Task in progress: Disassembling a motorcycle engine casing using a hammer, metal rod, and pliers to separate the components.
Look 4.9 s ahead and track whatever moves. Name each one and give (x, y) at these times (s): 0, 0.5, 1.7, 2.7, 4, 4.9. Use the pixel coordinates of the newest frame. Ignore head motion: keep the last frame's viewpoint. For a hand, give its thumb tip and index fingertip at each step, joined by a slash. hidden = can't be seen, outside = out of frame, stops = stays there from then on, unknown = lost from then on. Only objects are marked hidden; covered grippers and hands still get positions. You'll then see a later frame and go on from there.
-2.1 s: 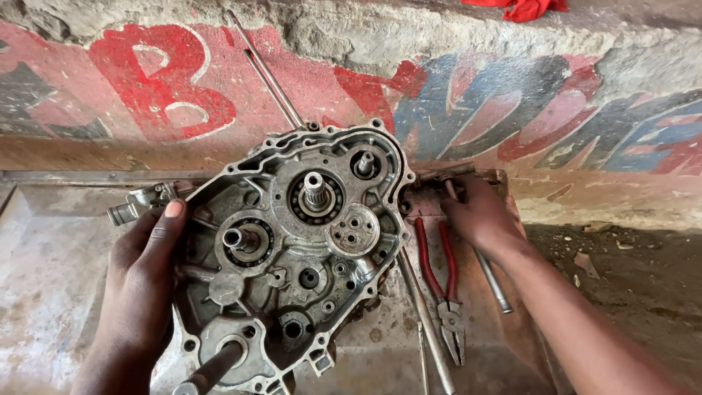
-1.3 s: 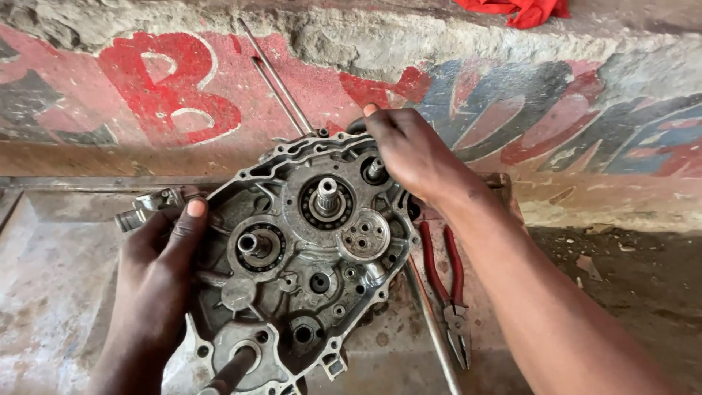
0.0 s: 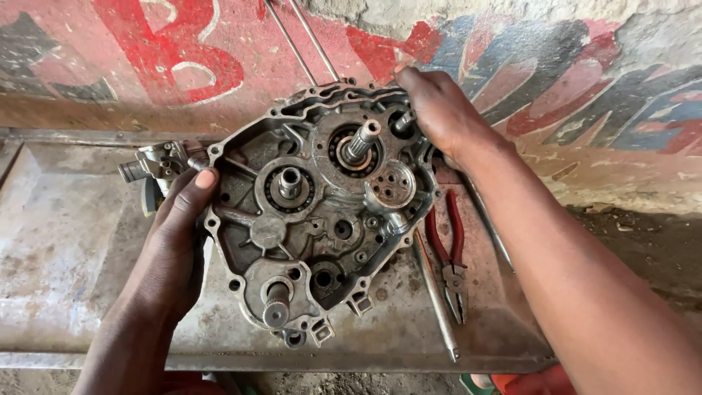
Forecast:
motorcycle engine crankcase: (318, 206) (321, 208) (310, 214) (324, 189) (301, 199) (293, 209)
left hand: (207, 175)/(233, 158) (211, 173)/(238, 161) (209, 181)/(233, 172) (286, 213)/(213, 121) (319, 234)/(198, 167) (144, 286)/(136, 251)
right hand: (399, 67)/(396, 74) (398, 69)/(405, 74) (386, 67)/(382, 78) (475, 107)/(445, 102) (402, 133)/(413, 95) (390, 129)/(381, 96)

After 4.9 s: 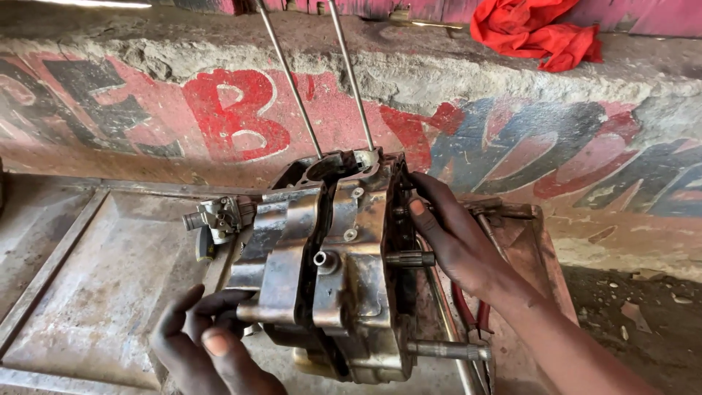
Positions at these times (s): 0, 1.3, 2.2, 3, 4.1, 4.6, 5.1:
motorcycle engine crankcase: (329, 269) (340, 267) (349, 267) (364, 265) (371, 266) (370, 266) (363, 263)
left hand: (207, 330)/(199, 297) (289, 274)/(273, 233) (353, 326)/(304, 289) (335, 238)/(322, 269) (349, 242)/(343, 259) (287, 237)/(312, 249) (215, 289)/(252, 290)
right hand: (416, 204)/(409, 169) (394, 228)/(381, 182) (372, 300)/(397, 181) (456, 190)/(420, 163) (489, 199)/(484, 201) (471, 194)/(468, 213) (407, 241)/(392, 192)

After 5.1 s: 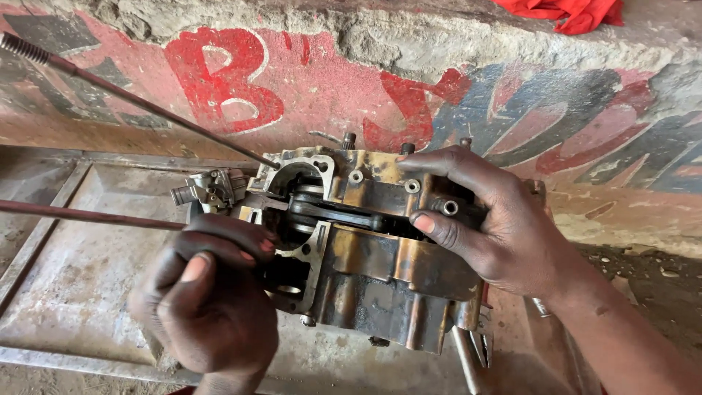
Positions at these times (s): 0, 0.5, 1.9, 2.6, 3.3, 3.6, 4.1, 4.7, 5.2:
metal hammer with bolt head: (540, 304) (540, 304) (540, 304) (540, 304) (514, 260) (516, 262) (556, 170) (597, 209) (591, 266)
left hand: (205, 272)/(246, 271) (60, 228)/(104, 194) (232, 236)/(189, 308) (340, 216)/(331, 251) (354, 221)/(329, 252) stops
right hand: (415, 218)/(399, 164) (439, 193)/(418, 155) (414, 218)/(396, 170) (417, 216)/(397, 170) (484, 211)/(485, 195) (472, 210)/(489, 195) (547, 139)/(565, 106) outside (688, 277)/(658, 266)

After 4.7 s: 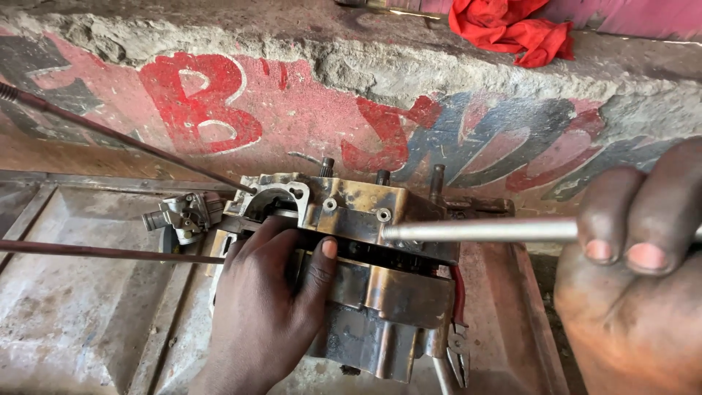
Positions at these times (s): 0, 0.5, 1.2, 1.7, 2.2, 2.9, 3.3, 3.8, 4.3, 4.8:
metal hammer with bolt head: (554, 230) (545, 289) (483, 259) (469, 235) (478, 196) (486, 161) (468, 171) (487, 138) (446, 181) (447, 179)
left hand: (332, 243)/(311, 275) (334, 241)/(310, 275) (305, 247)/(287, 223) (250, 240)/(256, 196) (264, 243)/(223, 190) (266, 258)/(224, 191) (269, 257)/(226, 188) (271, 255)/(225, 190) (272, 253)/(232, 188) (275, 253)/(233, 185)
right hand: (696, 206)/(699, 238) (616, 305)/(593, 294) (585, 282)/(536, 285) (565, 251)/(545, 252) unknown

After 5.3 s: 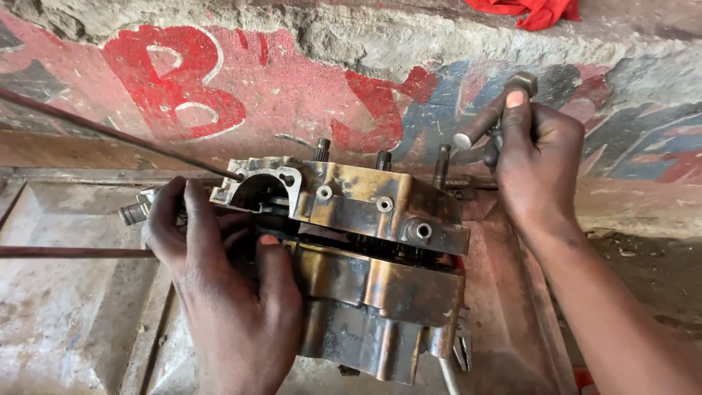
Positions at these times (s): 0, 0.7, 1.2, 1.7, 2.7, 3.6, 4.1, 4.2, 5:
motorcycle engine crankcase: (351, 263) (344, 259) (327, 254) (310, 255) (315, 252) (331, 255) (328, 262) (330, 258) (330, 256)
metal hammer with bolt head: (502, 118) (472, 228) (473, 302) stops
left hand: (259, 247)/(203, 177) (251, 244)/(202, 176) (219, 260)/(160, 188) (182, 287)/(188, 282) (192, 225)/(204, 217) (197, 245)/(166, 158) (178, 242)/(143, 116) (174, 233)/(159, 111) (172, 239)/(192, 179)
right hand: (515, 91)/(474, 132) (463, 174)/(467, 173) (406, 163)/(410, 145) (413, 152)/(434, 195) (429, 147)/(445, 203) (475, 160)/(444, 207) (470, 160)/(443, 206) (468, 159)/(442, 203) (470, 159)/(425, 169)

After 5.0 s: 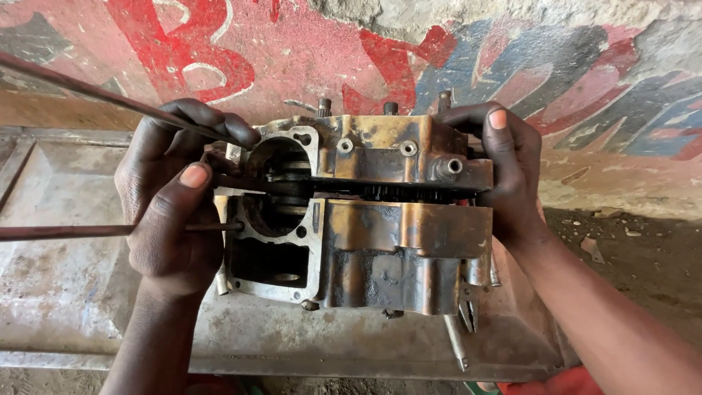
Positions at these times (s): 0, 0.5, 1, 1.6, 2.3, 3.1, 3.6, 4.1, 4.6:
motorcycle engine crankcase: (351, 211) (334, 209) (335, 211) (328, 153) stops
left hand: (198, 183)/(214, 127) (175, 216)/(179, 169) (162, 222)/(168, 177) (175, 88)/(178, 85) (168, 86)/(183, 92) (173, 92)/(189, 92) (181, 95)/(190, 92) stops
right hand: (497, 115)/(446, 130) (493, 168)/(424, 115) (450, 148)/(409, 125) (423, 119)/(412, 68) (442, 171)/(436, 168) (389, 236)/(395, 229) (394, 241)/(405, 243) (406, 238)/(415, 238) (422, 221)/(415, 216)

